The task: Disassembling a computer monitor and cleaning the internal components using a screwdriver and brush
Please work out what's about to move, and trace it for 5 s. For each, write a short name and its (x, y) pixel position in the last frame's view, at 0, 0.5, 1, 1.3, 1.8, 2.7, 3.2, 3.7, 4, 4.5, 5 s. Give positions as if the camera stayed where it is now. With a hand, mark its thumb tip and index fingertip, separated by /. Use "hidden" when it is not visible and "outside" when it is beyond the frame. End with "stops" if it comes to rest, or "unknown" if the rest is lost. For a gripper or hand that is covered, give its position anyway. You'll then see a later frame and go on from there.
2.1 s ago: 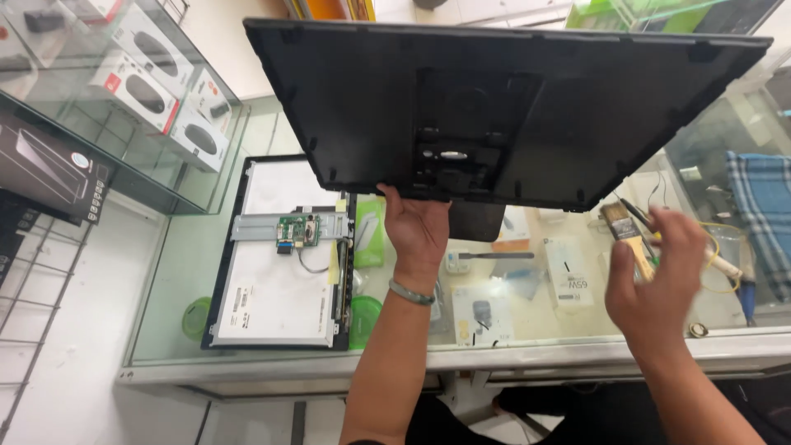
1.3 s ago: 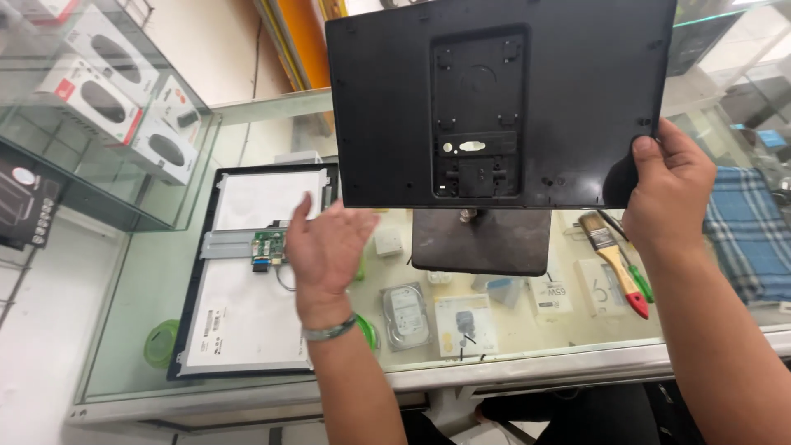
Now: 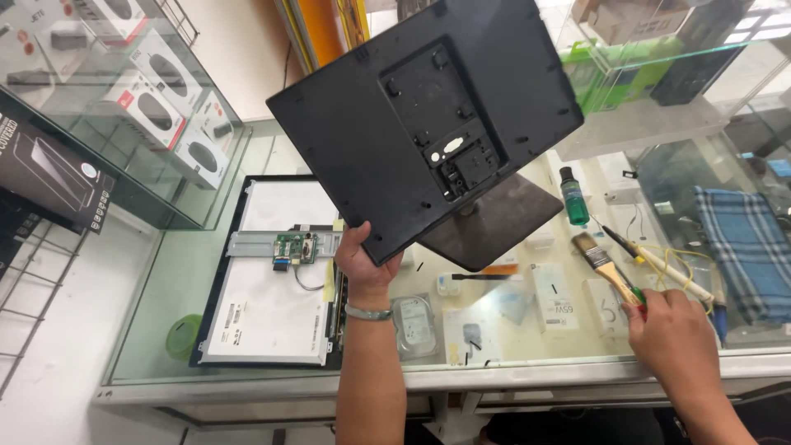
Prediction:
black monitor back cover with stand: (430, 124) (403, 124) (418, 124) (440, 129) (444, 135) (471, 135) (461, 138) (454, 146) (436, 131) (447, 206) (473, 224)
wooden brush with red tip: (609, 272) (609, 272) (623, 254) (546, 225) (472, 92) (538, 75) (529, 92) (471, 100) (594, 28) outside (686, 125)
green-handled screwdriver: (634, 288) (617, 284) stops
left hand: (366, 223)/(359, 189) (369, 235)/(349, 194) (386, 235)/(369, 194) (395, 234)/(383, 197) (363, 216)/(375, 186) (396, 210)/(393, 187) (384, 200)/(372, 184) (373, 198)/(359, 187) (357, 193)/(345, 182) (365, 274)/(346, 249) (387, 302)/(380, 277)
right hand: (630, 310)/(646, 294) (629, 294)/(631, 274) (627, 256)/(617, 248) (539, 239)/(520, 223) (468, 94)/(454, 103) (547, 81)/(540, 69) (517, 121)/(513, 108) (456, 163)/(442, 148) (555, 114)/(556, 101) (645, 266)/(647, 248) (593, 197)/(599, 182)

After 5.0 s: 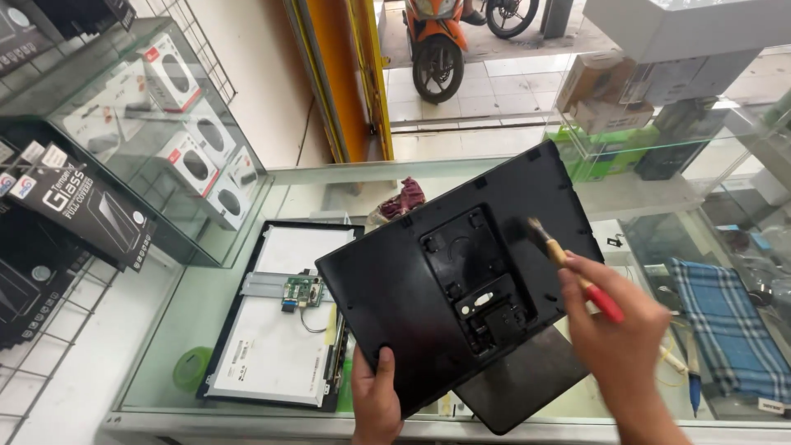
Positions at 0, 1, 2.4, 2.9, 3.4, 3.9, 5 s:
black monitor back cover with stand: (467, 282) (461, 275) (433, 264) (428, 265) (446, 275) (424, 257) (443, 258)
wooden brush with red tip: (573, 269) (585, 222) (541, 248) (591, 210) (561, 279) (517, 327) (538, 320)
left hand: (386, 349)/(381, 323) (384, 346)/(377, 320) (363, 341)/(352, 314) (362, 347)/(350, 323) (383, 364)/(367, 344) (364, 341)/(348, 311) (386, 348)/(376, 322)
right hand: (565, 272)/(569, 261) (579, 227)/(583, 214) (564, 263)/(535, 261) (601, 220)/(579, 214) (558, 291)/(553, 279) (514, 337)/(507, 320) (537, 315)/(539, 316)

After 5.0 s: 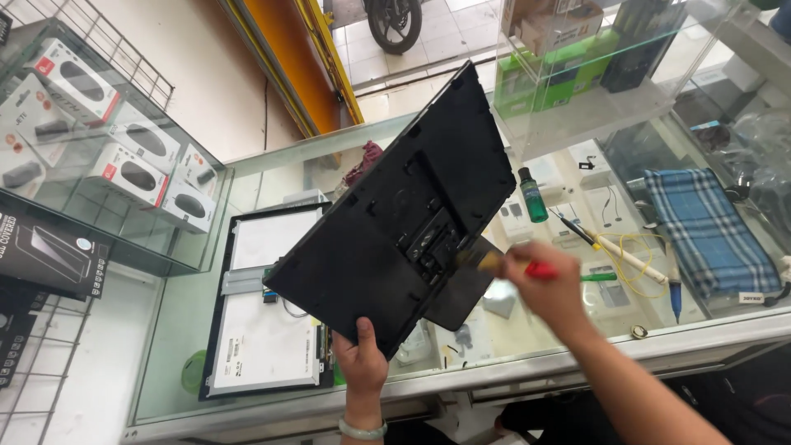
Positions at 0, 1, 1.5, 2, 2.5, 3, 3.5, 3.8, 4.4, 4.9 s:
wooden brush with red tip: (507, 265) (500, 283) (533, 222) (483, 313) (463, 315) (443, 339) (442, 317) (435, 316) (477, 263) (503, 241)
left hand: (362, 321)/(351, 296) (366, 325)/(356, 301) (366, 325)/(355, 304) (367, 339)/(353, 344) (339, 326)/(368, 289) (332, 324)/(365, 289) (336, 323)/(363, 283) (339, 326)/(362, 287) (365, 331)/(358, 285) (357, 325)/(353, 290)
right hand: (505, 260)/(507, 261) (494, 279)/(497, 282) (528, 211)/(529, 222) (473, 302)/(479, 318) (459, 310)/(462, 317) (439, 340)/(438, 339) (444, 326)/(440, 311) (431, 321)/(433, 309) (473, 265)/(473, 255) (501, 243)/(495, 236)

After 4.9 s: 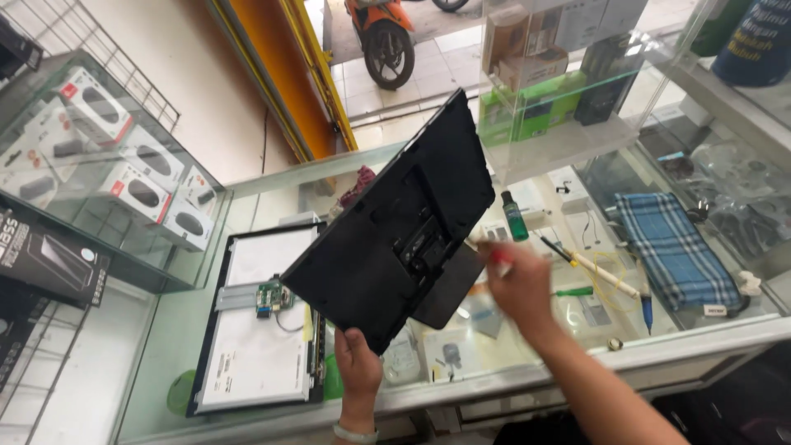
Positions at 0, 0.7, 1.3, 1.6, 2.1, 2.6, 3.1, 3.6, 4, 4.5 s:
wooden brush with red tip: (486, 251) (407, 379) (436, 334) (514, 227) (512, 232) (474, 312) (469, 296) (456, 307) (445, 313) (443, 334)
left hand: (350, 333)/(346, 301) (344, 334)/(348, 311) (344, 337)/(344, 311) (342, 333)/(342, 303) (345, 329)/(347, 301) (344, 327)/(343, 295) (344, 326)/(344, 296) (345, 328)/(348, 296) (311, 333)/(338, 292) (325, 324)/(336, 290)
right hand: (484, 253)/(478, 246) (411, 391)/(415, 369) (436, 346)/(431, 347) (511, 230)/(506, 223) (505, 235)/(500, 227) (472, 319)/(475, 319) (466, 304)/(463, 294) (457, 317)/(448, 295) (441, 319)/(438, 321) (441, 341)/(436, 331)

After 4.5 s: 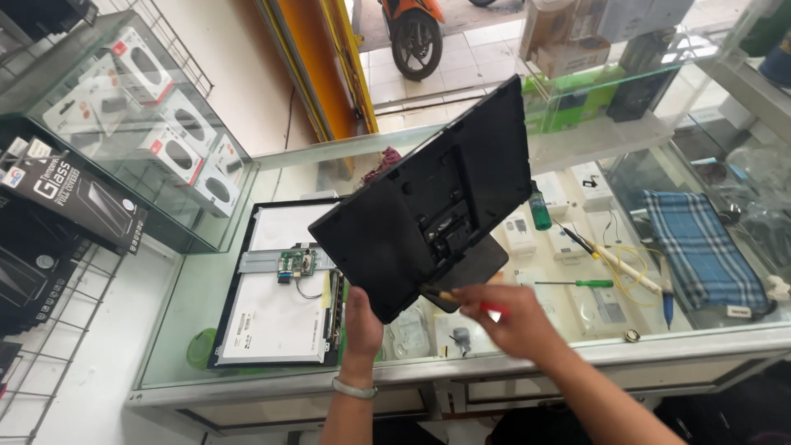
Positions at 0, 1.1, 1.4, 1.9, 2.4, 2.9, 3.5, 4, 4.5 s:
wooden brush with red tip: (463, 303) (474, 279) (481, 270) (497, 246) (509, 231) (480, 203) (455, 211) (368, 248) (556, 303)
left hand: (346, 289)/(358, 260) (344, 293)/(357, 267) (344, 288)/(358, 263) (347, 285)/(363, 262) (350, 289)/(357, 258) (353, 290)/(358, 259) (339, 290)/(351, 261) (324, 299)/(364, 261) (370, 276)/(366, 263)
right hand: (461, 309)/(457, 299) (464, 280)/(465, 277) (472, 274)/(475, 268) (494, 255)/(494, 245) (503, 240)/(504, 230) (474, 214)/(475, 202) (453, 225)/(452, 212) (370, 263)/(358, 264) (560, 304)/(566, 296)

